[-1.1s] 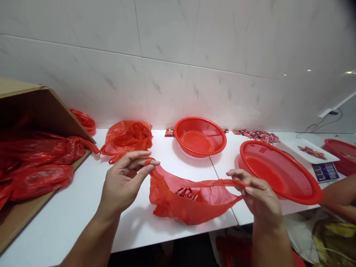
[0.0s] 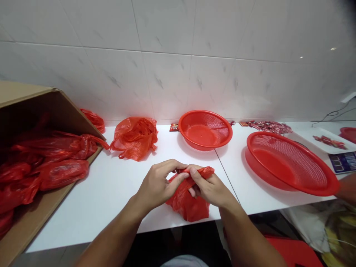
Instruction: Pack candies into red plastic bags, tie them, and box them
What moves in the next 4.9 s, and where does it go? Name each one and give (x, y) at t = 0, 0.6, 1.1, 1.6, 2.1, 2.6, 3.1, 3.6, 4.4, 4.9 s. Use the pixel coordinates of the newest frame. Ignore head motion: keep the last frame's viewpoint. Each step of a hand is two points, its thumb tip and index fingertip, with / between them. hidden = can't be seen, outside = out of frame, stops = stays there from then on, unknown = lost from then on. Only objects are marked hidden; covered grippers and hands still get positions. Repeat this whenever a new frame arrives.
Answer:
red plastic bag of candies: (189, 197) (192, 202) (184, 202) (179, 188) (183, 191) (174, 209) (129, 207) (37, 158) stops
red plastic bag of candies: hidden hidden hidden hidden hidden hidden hidden hidden (133, 148) (182, 170)
left hand: (186, 174)/(190, 171) (186, 193)/(197, 173) (187, 174)/(191, 182) (164, 164)/(164, 168) (188, 190)/(192, 178) (186, 228)/(192, 185) (137, 190)/(137, 189) (92, 156)/(74, 154) (139, 149)/(137, 155) (171, 159)/(179, 165)
right hand: (189, 169)/(185, 184) (191, 192)/(184, 192) (187, 189)/(178, 186) (212, 193)/(200, 185) (188, 191)/(185, 200) (179, 208)/(181, 217) (182, 208)/(176, 205) (207, 191)/(204, 191) (204, 189)/(203, 193) (190, 191)/(200, 169)

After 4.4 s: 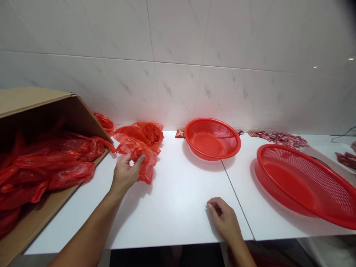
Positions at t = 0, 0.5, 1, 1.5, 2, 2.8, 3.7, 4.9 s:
red plastic bag of candies: (139, 154) (187, 182) (184, 179) (186, 178) (190, 177) (207, 182) (204, 191) (186, 187)
left hand: (145, 156)/(142, 162) (176, 169)/(184, 175) (172, 168)/(164, 161) (196, 207)/(201, 206) (192, 216)/(202, 208) (200, 198)/(206, 185) (199, 201)/(195, 178) (191, 187)/(185, 186)
right hand: (210, 204)/(208, 208) (194, 207)/(207, 182) (218, 193)/(216, 201) (212, 202)/(213, 214) (206, 215)/(205, 224) (219, 239)/(224, 249) (220, 208)/(218, 193) (207, 197)/(202, 192)

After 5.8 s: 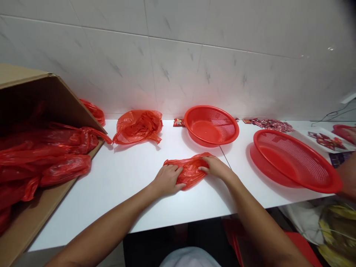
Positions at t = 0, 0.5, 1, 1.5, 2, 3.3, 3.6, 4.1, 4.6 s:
red plastic bag of candies: (189, 170) (188, 167) (189, 169) (187, 174) (187, 172) (190, 172) (190, 185) (182, 170) (182, 163)
large red plastic colander: (294, 160) (294, 160) (294, 160) (294, 160) (294, 160) (262, 146) (190, 137) (181, 118) (182, 113)
left hand: (184, 184)/(183, 170) (180, 176)/(180, 159) (181, 185)/(180, 167) (181, 177)/(177, 166) (180, 182)/(179, 162) (179, 178)/(179, 160) (177, 178)/(179, 162) (171, 176)/(170, 154) (164, 156)/(163, 152)
right hand: (202, 168)/(198, 161) (199, 180)/(199, 174) (203, 178)/(208, 184) (195, 182)/(200, 165) (195, 185)/(199, 164) (261, 181)/(254, 175) (212, 167)/(209, 165) (199, 149)/(198, 149) (202, 150)/(201, 144)

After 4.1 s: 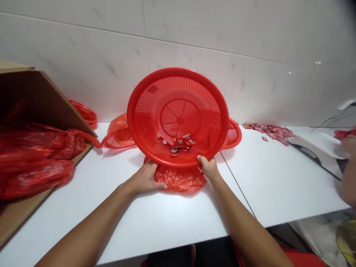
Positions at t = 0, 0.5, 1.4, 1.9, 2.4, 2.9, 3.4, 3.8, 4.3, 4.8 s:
red plastic bag of candies: (179, 179) (179, 170) (175, 170) (176, 168) (176, 169) (177, 169) (179, 169) (177, 169) (180, 152) (201, 173)
large red plastic colander: (178, 119) (180, 114) (197, 98) (238, 85) (303, 154) (296, 162) (293, 162) (296, 160) stops
left hand: (166, 185)/(166, 159) (158, 161)/(158, 157) (151, 154)/(147, 152) (151, 154)/(149, 152) (150, 152)/(148, 162) (150, 153)/(153, 159) (155, 156)/(153, 152) (151, 154)/(146, 150) (148, 109)/(139, 99) (208, 136)/(207, 136)
right hand: (198, 154)/(197, 154) (201, 155)/(200, 148) (204, 155)/(204, 149) (221, 147)/(221, 144) (267, 156)/(260, 156) (270, 156)/(267, 161) (267, 157)/(267, 160) (201, 164)/(208, 168) (221, 114)/(218, 119) (182, 152)/(184, 150)

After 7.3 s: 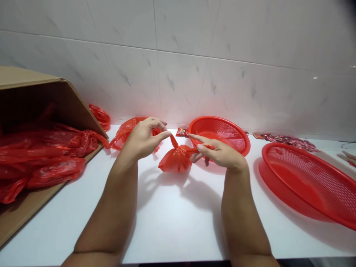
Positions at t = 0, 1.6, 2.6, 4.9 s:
red plastic bag of candies: (178, 158) (12, 160) hidden hidden
pile of empty red plastic bags: (127, 132) (127, 132) (162, 153) (126, 132)
left hand: (171, 133)/(167, 137) (120, 143)/(121, 143) (167, 150)/(160, 157) (172, 163)/(173, 152)
right hand: (194, 147)/(186, 147) (226, 171)/(217, 167) (202, 166)/(198, 162) unknown

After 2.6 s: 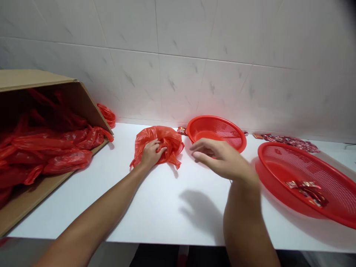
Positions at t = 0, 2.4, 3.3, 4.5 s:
pile of empty red plastic bags: (159, 146) (128, 128) stops
left hand: (165, 145)/(158, 151) (168, 157)/(169, 146) (153, 144)/(155, 149) (146, 140)/(136, 139)

